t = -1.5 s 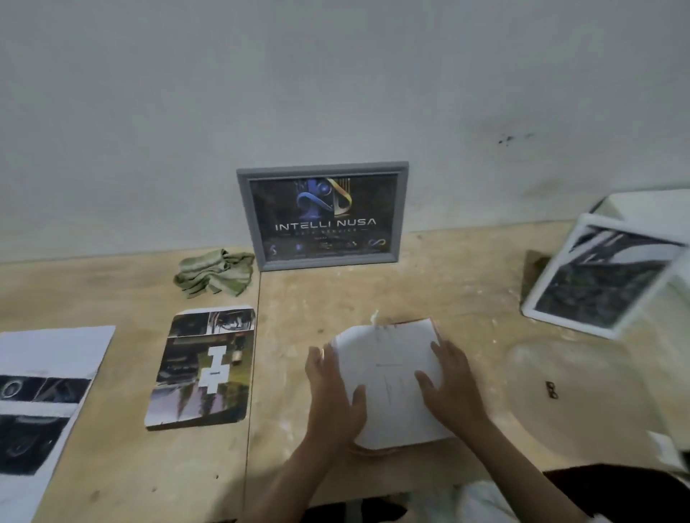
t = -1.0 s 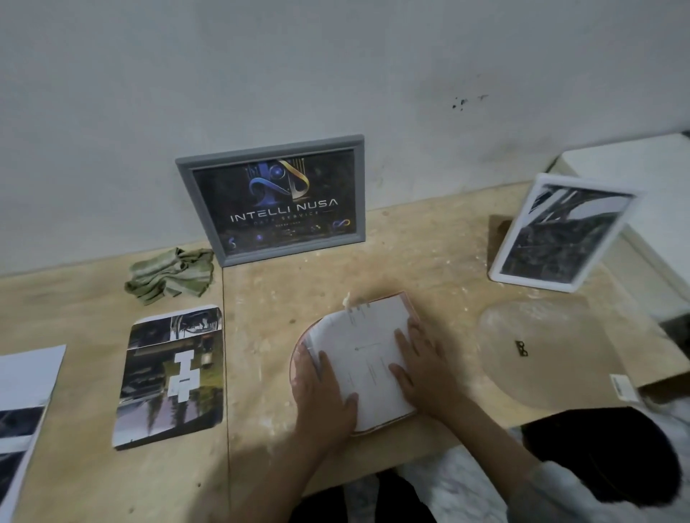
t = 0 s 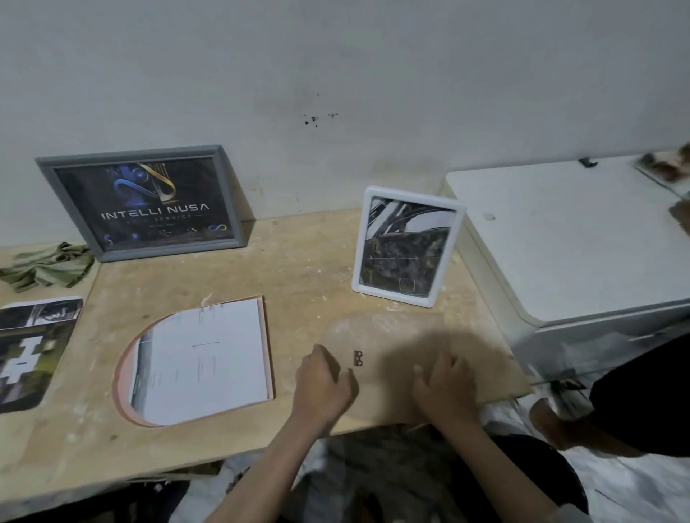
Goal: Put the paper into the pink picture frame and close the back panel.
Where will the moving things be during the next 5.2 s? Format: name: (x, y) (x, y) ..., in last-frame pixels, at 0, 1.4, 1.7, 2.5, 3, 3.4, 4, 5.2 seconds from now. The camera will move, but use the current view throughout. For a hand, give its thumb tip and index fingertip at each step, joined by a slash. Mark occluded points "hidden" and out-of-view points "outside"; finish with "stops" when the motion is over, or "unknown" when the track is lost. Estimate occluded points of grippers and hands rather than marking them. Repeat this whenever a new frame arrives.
pink arched picture frame: (196, 362) (196, 362) (196, 362) (196, 362) (196, 362) (196, 362) (196, 362) (117, 297)
arched brown back panel: (386, 366) (197, 359) (198, 359) (203, 360) (207, 361) (202, 361) (205, 362) (118, 291)
left hand: (349, 370)/(333, 365) (139, 362)/(125, 380) (146, 369)/(130, 376) (169, 411)/(159, 327) (167, 410)/(164, 326) (153, 422)/(153, 326) (163, 421)/(161, 334) (40, 298)/(39, 286)
right hand: (418, 368)/(441, 357) (221, 366)/(243, 364) (222, 354)/(247, 331) (257, 382)/(239, 312) (257, 380)/(239, 312) (253, 381)/(246, 311) (247, 370)/(223, 314) (147, 328)/(148, 300)

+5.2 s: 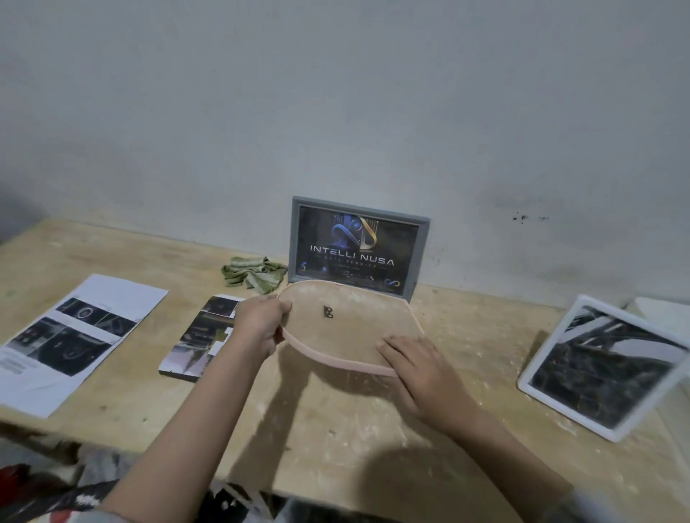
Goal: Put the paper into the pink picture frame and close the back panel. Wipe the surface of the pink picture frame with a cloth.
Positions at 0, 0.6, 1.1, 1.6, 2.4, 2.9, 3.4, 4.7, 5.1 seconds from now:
pink arched picture frame: (350, 329) (345, 283) (248, 305) (149, 296) (163, 287) (190, 241) (242, 254) (363, 255) (367, 260)
paper printed with a pickup truck: hidden (342, 283) (248, 305) (152, 298) (166, 290) (196, 243) (247, 255) (357, 250) (361, 260)
green cloth: (254, 273) (254, 273) (247, 271) (239, 269) (203, 222) (238, 264) (276, 213) (362, 265) (371, 308)
left hand: (289, 308)/(293, 299) (288, 309)/(300, 317) (193, 337)/(210, 340) (91, 333)/(105, 336) (112, 315)/(128, 321) (141, 271)/(144, 277) (190, 264)/(190, 277) (302, 266)/(303, 286) (303, 272)/(310, 290)
right hand: (385, 369)/(381, 342) (393, 290)/(380, 293) (299, 291)/(290, 303) (238, 282)/(246, 261) (212, 227)/(206, 215) (265, 275)/(243, 252) (295, 222)/(279, 198) (385, 281)/(363, 254) (384, 304)/(370, 302)

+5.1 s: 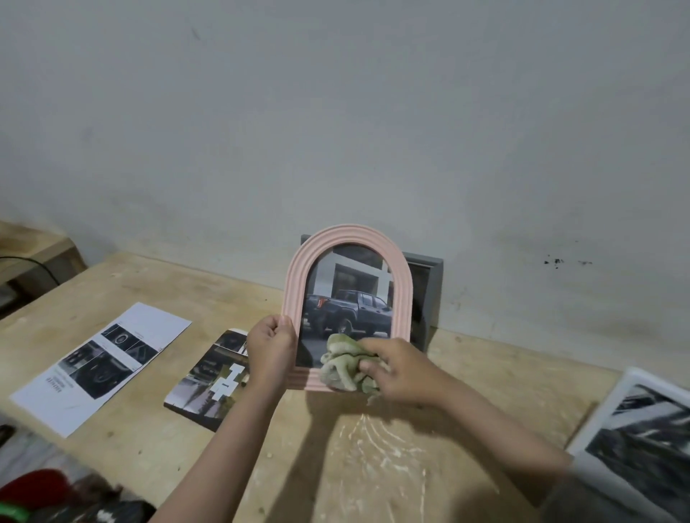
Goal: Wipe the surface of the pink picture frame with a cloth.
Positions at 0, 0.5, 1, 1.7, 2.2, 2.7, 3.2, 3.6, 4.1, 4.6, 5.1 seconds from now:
pink arched picture frame: (347, 310) (370, 315) (363, 312) (366, 304) (349, 302) (346, 294) (348, 312) (362, 317) (324, 279) (290, 260) (318, 263)
paper printed with a pickup truck: (347, 307) (363, 313) (363, 309) (367, 291) (348, 298) (346, 290) (348, 310) (359, 315) (324, 277) (291, 258) (319, 260)
green cloth: (347, 363) (382, 303) (361, 367) (343, 335) (330, 340) (322, 354) (350, 263) (341, 245) (365, 250) (360, 340) (365, 305)
left hand: (283, 319)/(289, 338) (307, 316)/(310, 333) (302, 317)/(307, 337) (306, 309)/(308, 330) (285, 316)/(286, 334) (285, 309)/(288, 328) (291, 298)/(294, 323) (302, 297)/(306, 316) (265, 291)/(272, 312) (237, 279)/(245, 297) (273, 285)/(281, 296)
right hand: (360, 361)/(346, 357) (402, 334)/(385, 286) (367, 367)/(351, 358) (358, 351)/(327, 317) (346, 340)/(327, 330) (343, 363)/(311, 345) (375, 273)/(348, 245) (368, 262)/(339, 239) (392, 273)/(374, 234) (379, 346)/(353, 322) (379, 327)/(369, 299)

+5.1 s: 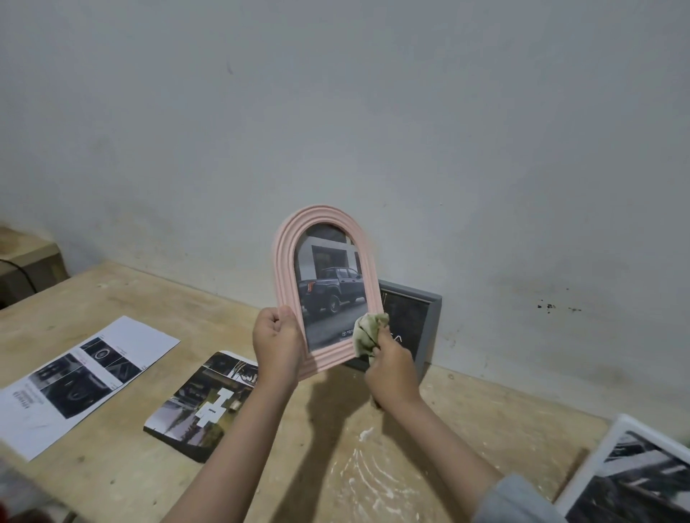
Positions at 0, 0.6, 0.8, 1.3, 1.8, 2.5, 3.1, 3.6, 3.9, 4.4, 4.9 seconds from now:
pink arched picture frame: (329, 290) (327, 313) (344, 324) (356, 335) (339, 348) (232, 357) (139, 337) (150, 332) (199, 328) (386, 353) (496, 366)
paper printed with a pickup truck: (330, 287) (327, 307) (339, 322) (362, 320) (339, 345) (232, 353) (139, 335) (151, 330) (200, 325) (386, 353) (496, 366)
green cloth: (369, 334) (340, 383) (356, 300) (313, 310) (302, 395) (278, 428) (241, 326) (251, 322) (274, 328) stops
left hand: (283, 308)/(290, 319) (282, 330)/(291, 340) (300, 335)/(304, 345) (306, 332)/(311, 342) (286, 350)/(287, 362) (170, 375)/(181, 374) (75, 365)/(76, 362) (89, 344)/(95, 349) (142, 329)/(150, 333) (339, 342)/(349, 325) (457, 354)/(450, 335)
right hand: (382, 358)/(372, 329) (343, 367)/(330, 364) (365, 298)/(347, 287) (339, 339)/(311, 298) (318, 406)/(290, 386) (296, 428)/(277, 426) (254, 329)/(239, 324) (237, 322)/(244, 310) (237, 311)/(244, 307) (402, 362)/(436, 349) (508, 384)/(562, 365)

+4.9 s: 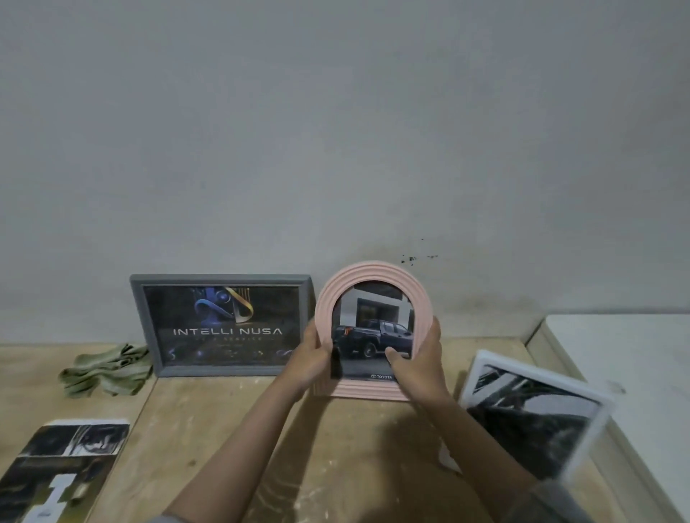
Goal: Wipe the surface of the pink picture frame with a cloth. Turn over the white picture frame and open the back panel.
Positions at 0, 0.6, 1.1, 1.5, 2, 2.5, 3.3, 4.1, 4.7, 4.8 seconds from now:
white picture frame: (528, 424) (528, 424) (528, 424) (539, 428) (516, 403) (420, 424) outside outside stops
brown back panel with stand: hidden hidden hidden hidden hidden (418, 413) outside outside outside outside
dark car photo with patchy white reverse: (528, 424) (528, 424) (528, 424) (539, 428) (517, 406) hidden hidden hidden hidden hidden
left hand: (331, 335)/(324, 314) (355, 336)/(323, 309) (381, 374)/(358, 366) (464, 412)/(448, 394) (466, 373)/(466, 366) (356, 399)/(366, 392) outside/(252, 499) outside outside outside
right hand: (385, 349)/(428, 313) (386, 346)/(443, 317) (410, 407)/(432, 386) (580, 479)/(597, 465) (561, 437)/(561, 433) (451, 464)/(440, 448) outside (247, 521)/(248, 482) (229, 516)/(238, 475) (229, 509)/(239, 471)

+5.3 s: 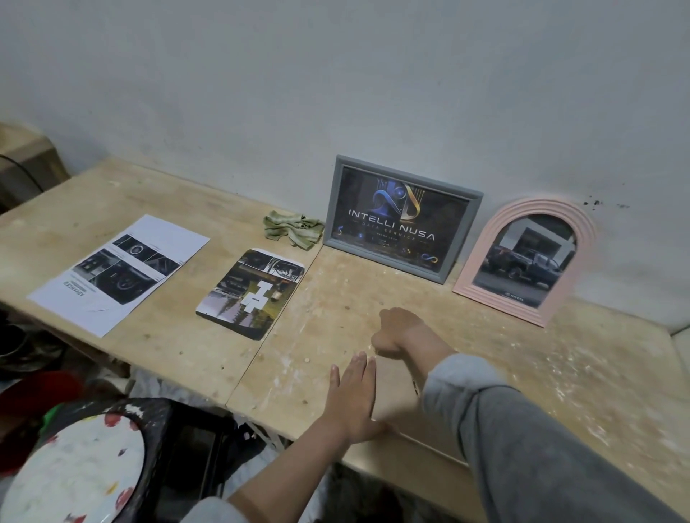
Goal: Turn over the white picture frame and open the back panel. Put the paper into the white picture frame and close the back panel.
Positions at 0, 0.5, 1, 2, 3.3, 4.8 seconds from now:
brown back panel with stand: (414, 401) (437, 398) (438, 390) (607, 453) (663, 478) (663, 478)
dark car photo with patchy white reverse: hidden hidden hidden (449, 400) (450, 397) (423, 351)
left hand: (394, 419)/(371, 352) (402, 425)/(373, 353) (405, 427)/(379, 355) (574, 467)/(556, 409) (462, 381)/(430, 358) (376, 343)/(371, 352)
right hand: (380, 337)/(384, 324) (390, 339)/(390, 326) (479, 416)/(500, 405) (630, 474)/(652, 463) (474, 418)/(493, 386) (456, 340)/(454, 335)

